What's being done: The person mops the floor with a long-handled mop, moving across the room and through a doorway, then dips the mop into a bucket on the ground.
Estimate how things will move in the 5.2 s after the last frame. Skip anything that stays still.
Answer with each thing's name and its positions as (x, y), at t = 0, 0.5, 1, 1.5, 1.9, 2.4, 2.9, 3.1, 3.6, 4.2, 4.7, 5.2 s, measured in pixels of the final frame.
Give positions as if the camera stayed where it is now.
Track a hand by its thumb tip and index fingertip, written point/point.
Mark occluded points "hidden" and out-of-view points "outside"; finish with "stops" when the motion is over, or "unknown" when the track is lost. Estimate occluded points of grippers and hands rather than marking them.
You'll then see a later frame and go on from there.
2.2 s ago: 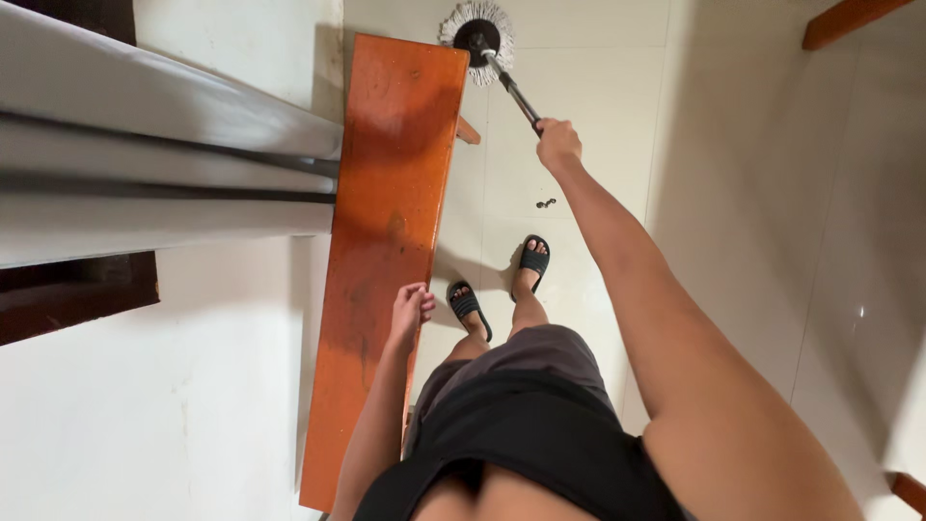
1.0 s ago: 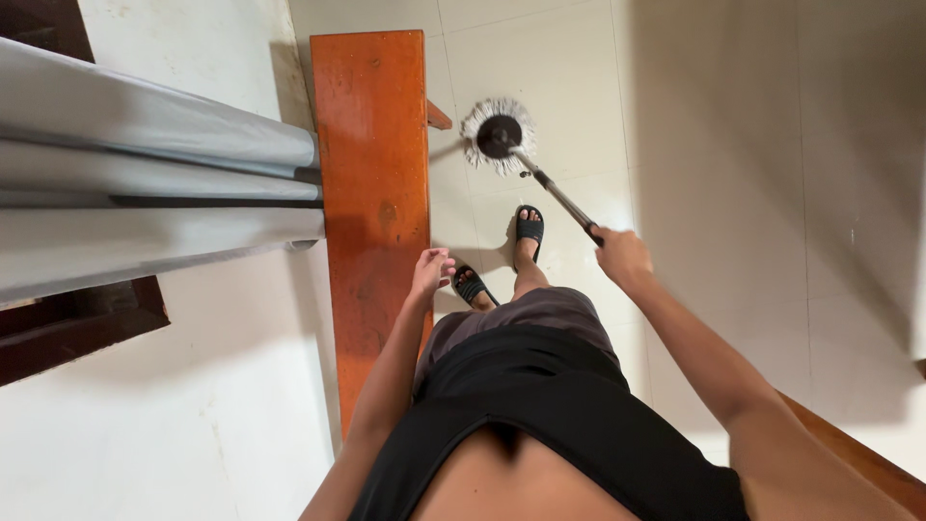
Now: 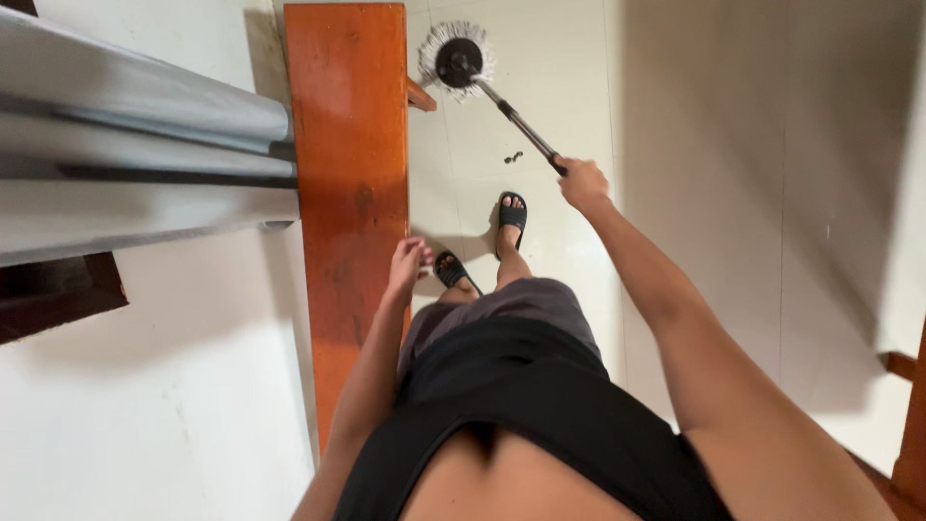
long-handled spin mop: (499, 101) (538, 226) (536, 92) (553, 29) (591, 84) (583, 95) (572, 96) (580, 118) (569, 111) (568, 108) (561, 103) (559, 105)
left hand: (420, 245)/(423, 242) (437, 250)/(439, 248) (402, 270)/(403, 266) (453, 297)/(454, 293) (465, 259)/(466, 257) (470, 255)/(471, 251) (484, 256)/(484, 251) stops
right hand: (560, 181)/(556, 159) (576, 320)/(579, 296) (560, 171)/(566, 150) (568, 103)/(576, 105) (672, 161)/(668, 131) (659, 155)/(647, 138) (631, 162)/(623, 139) (631, 183)/(633, 161) (620, 193)/(619, 160) (611, 175)/(612, 152) (602, 171)/(604, 150) (602, 172)/(603, 150)

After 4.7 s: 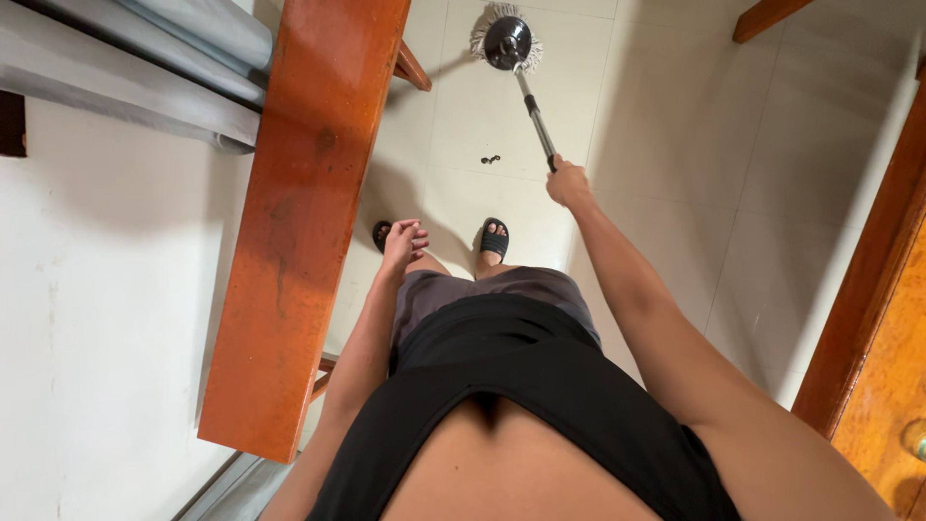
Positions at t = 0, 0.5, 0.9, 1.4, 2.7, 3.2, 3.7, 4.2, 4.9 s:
long-handled spin mop: (528, 98) (526, 100) (527, 104) (534, 156) (531, 108) (530, 112) (526, 97) (530, 140) (532, 123)
left hand: (414, 226)/(417, 223) (415, 221)/(419, 218) (413, 223)/(416, 221) (416, 220)/(419, 218) (414, 215)/(417, 213) (416, 224)/(419, 221) (440, 222)/(439, 215) (577, 265)/(603, 225) (601, 316)/(647, 290)
right hand: (549, 174)/(557, 157) (549, 175)/(557, 156) (552, 178)/(560, 161) (566, 233)/(572, 217) (558, 177)/(564, 168) (560, 178)/(563, 168) (545, 183)/(558, 151) (549, 203)/(557, 185) (567, 205)/(571, 181)

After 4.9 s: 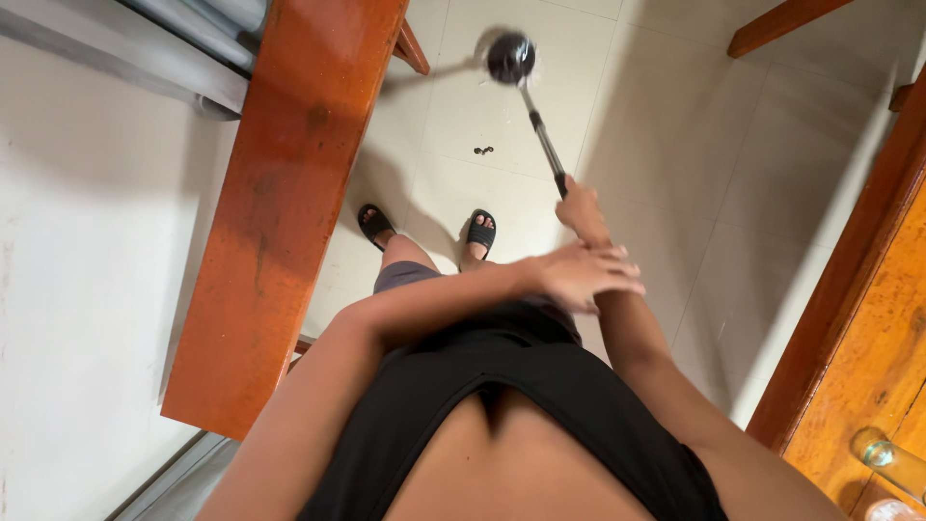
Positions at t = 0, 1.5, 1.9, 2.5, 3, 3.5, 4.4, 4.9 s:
long-handled spin mop: (532, 114) (532, 75) (532, 122) (529, 80) (529, 95) (530, 94) (527, 98) (525, 90)
left hand: (591, 313)/(637, 289) (756, 421)/(759, 431) (612, 272)/(615, 264) (410, 222)/(409, 215) (406, 236)/(409, 229) stops
right hand: (561, 201)/(566, 177) (548, 152)/(560, 130) (554, 206)/(565, 192) (548, 157)/(561, 139) (552, 169)/(562, 157) (551, 164)/(561, 152) stops

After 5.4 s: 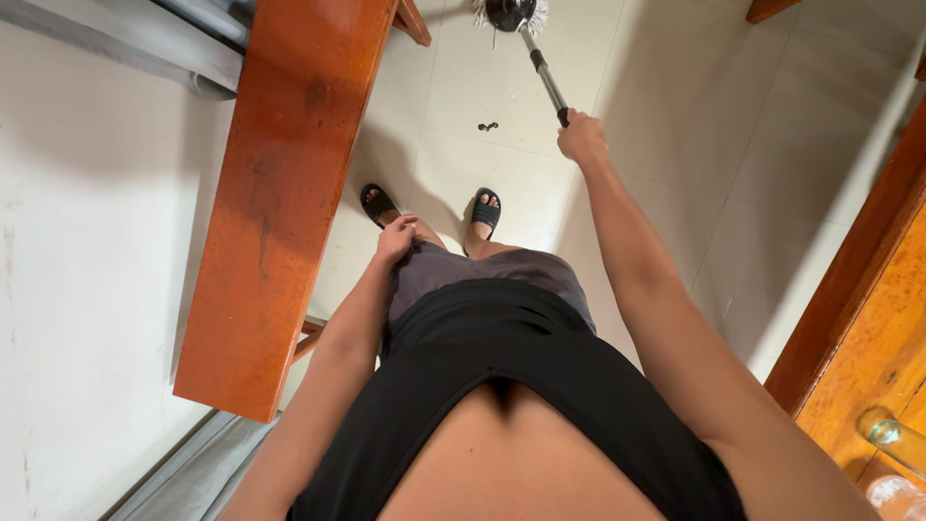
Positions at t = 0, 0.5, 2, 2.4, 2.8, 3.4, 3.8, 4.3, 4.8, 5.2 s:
long-handled spin mop: (535, 56) (538, 64) (535, 46) (537, 85) (536, 206) (572, 85) (573, 125) (550, 216) (575, 79) (556, 122)
left hand: (414, 225)/(415, 216) (410, 220)/(412, 212) (411, 221)/(412, 213) (408, 224)/(413, 214) (373, 252)/(379, 243) (378, 242)/(382, 232) (382, 256)/(385, 247) (418, 219)/(422, 211) (374, 253)/(376, 244) (371, 273)/(373, 262)
right hand: (560, 131)/(569, 116) (562, 142)/(569, 127) (559, 127)/(567, 110) (558, 177)/(569, 156) (542, 296)/(556, 278) (565, 163)/(575, 155) (573, 219)/(580, 202) (549, 313)/(562, 292) (562, 163)/(583, 142) (565, 229)/(568, 197)

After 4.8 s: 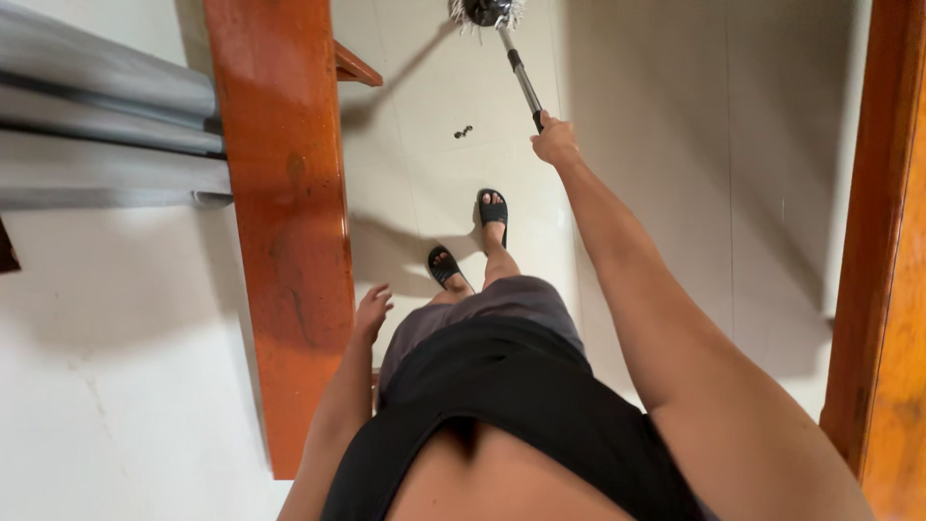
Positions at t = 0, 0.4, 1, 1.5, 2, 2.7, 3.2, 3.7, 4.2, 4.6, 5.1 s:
long-handled spin mop: (512, 55) (510, 102) (473, 63) (480, 75) (472, 70) (466, 48) (465, 55) (467, 61) (478, 84) (465, 57) (460, 51)
left hand: (391, 289)/(391, 280) (396, 308)/(395, 297) (397, 264)/(395, 255) (394, 319)/(391, 309) (381, 290)/(378, 281) (389, 295)/(385, 286) (389, 301)/(386, 291) (387, 301)/(382, 291) (388, 303)/(381, 293) (391, 290)/(385, 280) (390, 295)/(383, 286)
right hand: (533, 138)/(545, 109) (560, 197)/(551, 167) (535, 140)/(527, 113) (543, 153)/(535, 125) (529, 132)/(523, 113) (524, 114)/(518, 95) (522, 122)/(516, 104) (525, 121)/(519, 105) (537, 149)/(529, 126) (522, 129)/(516, 109) (517, 119)/(510, 94)

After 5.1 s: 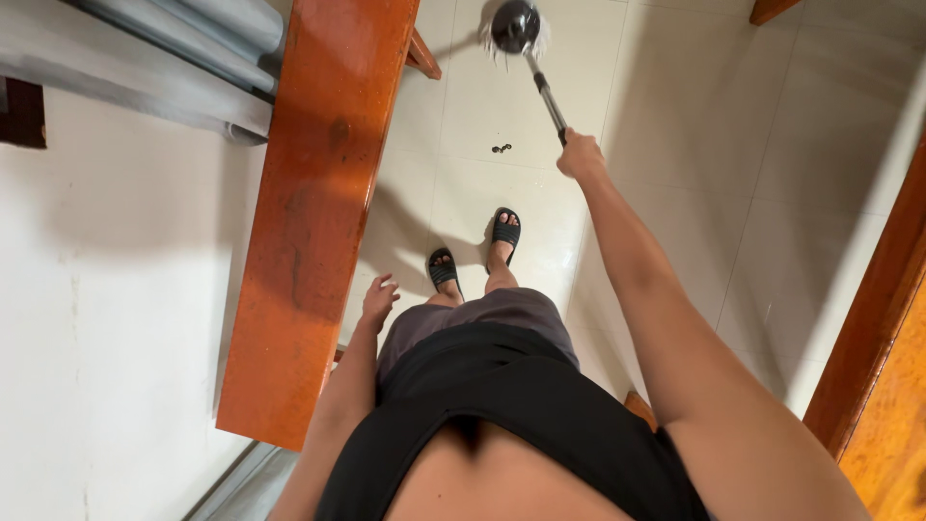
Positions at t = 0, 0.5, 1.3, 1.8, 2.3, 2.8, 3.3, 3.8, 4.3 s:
long-handled spin mop: (538, 77) (517, 165) (492, 86) (482, 141) (454, 219) (442, 112) (417, 245) (402, 203) (405, 248)
left hand: (396, 282)/(391, 272) (375, 287)/(374, 274) (359, 286)/(357, 275) (341, 281)/(342, 271) (318, 268)/(321, 256) (289, 304)/(289, 292) (297, 299)/(303, 291) (306, 297)/(308, 284) (291, 355)/(295, 343)
right hand: (570, 157)/(570, 132) (548, 255)/(548, 224) (508, 164)/(520, 145) (511, 233)/(515, 207) (476, 311)/(487, 289) (463, 194)/(466, 167) (447, 346)/(454, 316) (429, 284)/(435, 259) (441, 324)/(438, 297)

